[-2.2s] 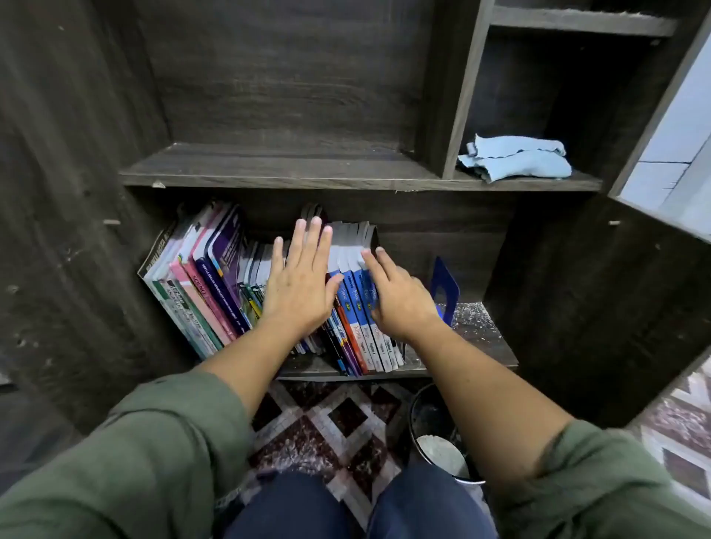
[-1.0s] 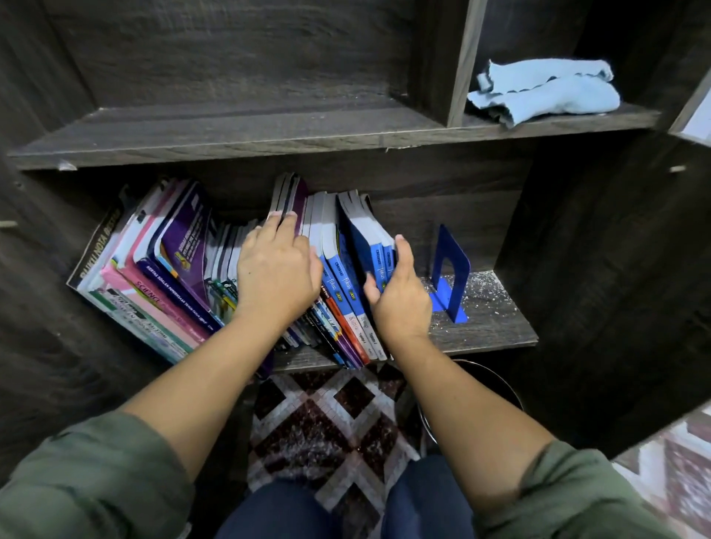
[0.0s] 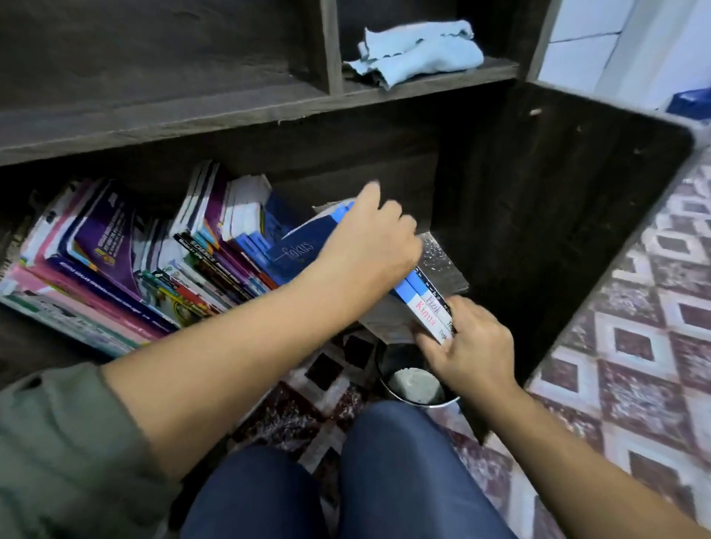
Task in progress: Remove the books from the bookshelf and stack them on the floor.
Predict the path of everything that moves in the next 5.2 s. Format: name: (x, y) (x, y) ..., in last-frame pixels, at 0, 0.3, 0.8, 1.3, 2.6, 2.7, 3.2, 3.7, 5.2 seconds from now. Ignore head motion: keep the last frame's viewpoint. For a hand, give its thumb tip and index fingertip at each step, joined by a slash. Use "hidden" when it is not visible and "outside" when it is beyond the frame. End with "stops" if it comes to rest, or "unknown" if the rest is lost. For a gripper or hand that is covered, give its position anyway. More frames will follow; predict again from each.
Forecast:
blue-spined books with black Hot Tips book: (383, 278) (509, 377) (569, 450) (579, 463) (596, 455) stops
blue Fokus books with orange-spined book: (261, 233) (261, 233) (261, 233) (261, 233) (261, 233) (261, 233) (261, 233) (267, 243) (377, 292)
left hand: (392, 239)/(392, 240) (502, 330)/(504, 345) (563, 411)/(567, 411) (536, 392)/(530, 387) (423, 359)/(423, 343) (390, 333)/(383, 318) (219, 275)/(197, 217) (221, 267)/(199, 209) (321, 246)/(339, 216)
right hand: (419, 326)/(436, 313) (517, 430)/(546, 412) (567, 470)/(575, 452) (602, 476)/(595, 456) (493, 410)/(495, 394) (466, 385)/(465, 362) (283, 283)/(274, 246) (259, 252)/(263, 221) (367, 303)/(368, 257)

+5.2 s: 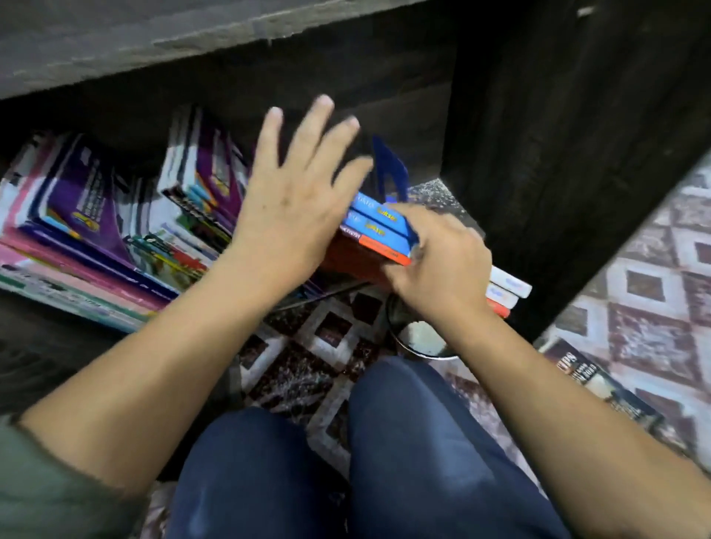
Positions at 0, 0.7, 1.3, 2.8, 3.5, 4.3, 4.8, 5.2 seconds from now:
blue Fokus books with orange-spined book: (400, 244) (568, 397) (628, 399) (599, 374) stops
purple notebook and science workbooks: (211, 183) (211, 183) (211, 183) (211, 183) (211, 183) (174, 173) (232, 174) (256, 187)
left hand: (331, 195)/(349, 158) (572, 392)/(578, 350) (571, 330)/(561, 322) (411, 312)/(405, 291) (158, 228)/(117, 178) (207, 245)/(175, 199) (211, 235)/(177, 198) (202, 224)/(149, 160)
right hand: (385, 257)/(385, 205) (560, 409)/(592, 409) (631, 402)/(637, 385) (496, 351)/(493, 329) (233, 236)/(199, 173) (206, 219)/(181, 164) (257, 206)/(279, 159) (302, 244)/(309, 218)

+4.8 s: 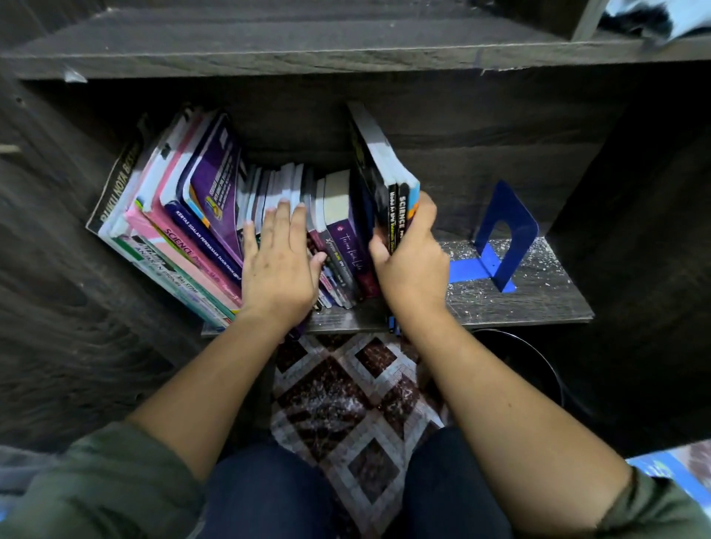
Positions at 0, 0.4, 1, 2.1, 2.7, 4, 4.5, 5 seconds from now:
purple notebook and science workbooks: (387, 200) (385, 214) (557, 371) outside (691, 518) hidden hidden hidden
left hand: (320, 247)/(297, 201) (324, 238)/(300, 163) (598, 350)/(614, 352) unknown
right hand: (380, 231)/(419, 188) (409, 281)/(425, 255) (647, 465)/(662, 429) outside outside/(658, 525) (342, 258)/(327, 206) (350, 262)/(327, 207) (332, 265)/(329, 207)

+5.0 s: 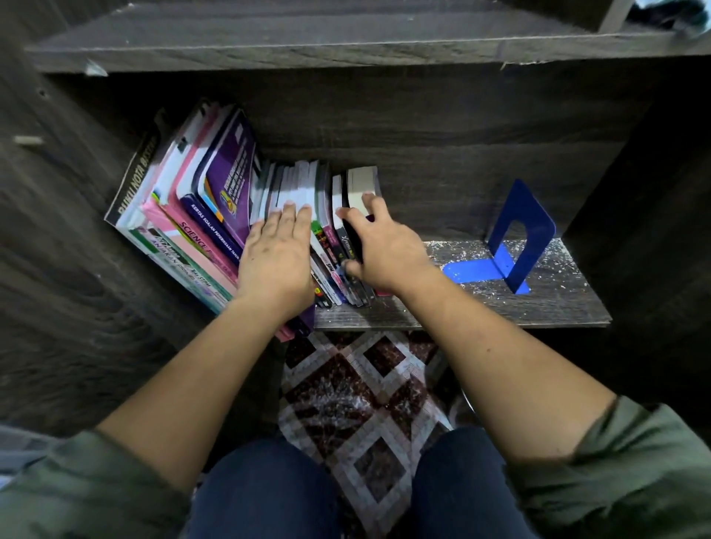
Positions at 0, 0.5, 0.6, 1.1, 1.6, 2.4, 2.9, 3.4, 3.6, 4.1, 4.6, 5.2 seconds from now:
Terima Kasih novel and small paperbacks: (361, 217) (359, 219) (364, 219) (391, 213) (571, 398) outside outside outside outside stops
left hand: (302, 269)/(303, 196) (299, 275)/(303, 196) (299, 276)/(303, 197) (309, 270)/(305, 198) (528, 356)/(539, 344) (702, 482)/(684, 473) unknown
right hand: (343, 262)/(342, 203) (340, 250)/(340, 196) (348, 248)/(351, 197) (380, 251)/(414, 228) (547, 429)/(578, 382) outside outside (689, 536)/outside (675, 526)/(685, 515) (491, 363)/(490, 332) (330, 289)/(325, 238) (320, 256)/(289, 213)

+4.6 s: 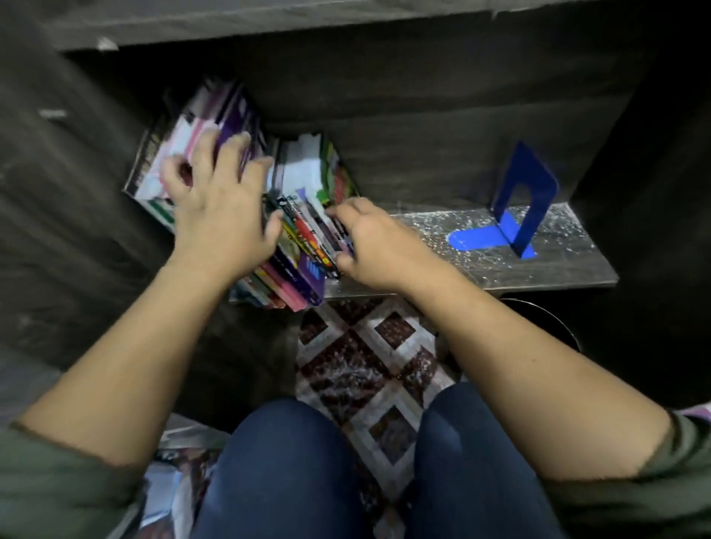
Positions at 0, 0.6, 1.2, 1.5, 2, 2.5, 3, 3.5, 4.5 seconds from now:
green-covered SPM guidebooks: (320, 194) (320, 194) (334, 174) (313, 176) (313, 178) (344, 188) (375, 205) (583, 373) outside
left hand: (274, 216)/(257, 160) (256, 194)/(231, 152) (236, 180)/(205, 146) (236, 181)/(205, 146) (235, 182)/(204, 146) (235, 183)/(203, 147) (302, 201)/(298, 128) (528, 341)/(561, 341) (680, 421)/(668, 421)
right hand: (337, 253)/(329, 205) (325, 225)/(294, 184) (328, 216)/(326, 183) (314, 233)/(290, 178) (311, 228)/(294, 182) (334, 226)/(374, 173) (389, 251)/(409, 223) (583, 405)/(618, 381) outside

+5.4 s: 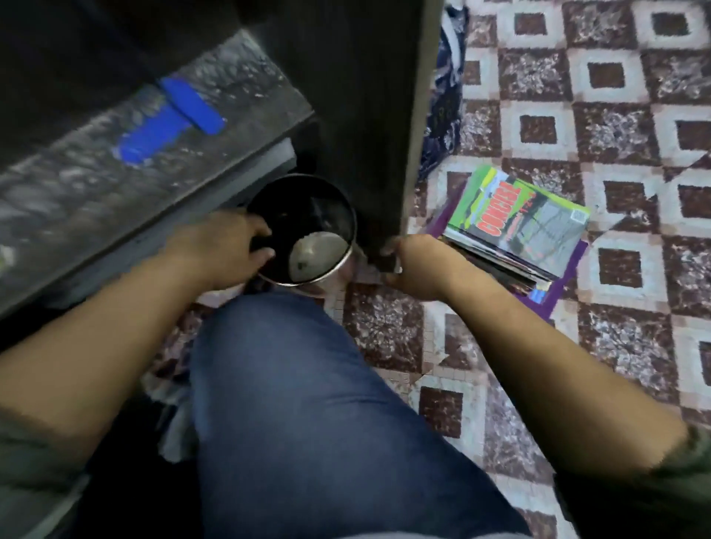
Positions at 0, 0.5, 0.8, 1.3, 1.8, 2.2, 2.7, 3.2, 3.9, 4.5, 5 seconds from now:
yellow-covered comic books: outside outside outside outside outside outside outside (375, 314) (565, 193) (539, 215) (504, 233)
left hand: (273, 252)/(269, 234) outside outside outside outside outside outside (333, 261)/(356, 243) (391, 212)/(386, 216) (412, 207)/(395, 217) outside
right hand: (379, 273)/(385, 256) outside outside outside outside outside outside/(10, 230) (375, 316)/(382, 276) (553, 202)/(545, 172) (479, 258)/(500, 220) (180, 255)/(180, 217)

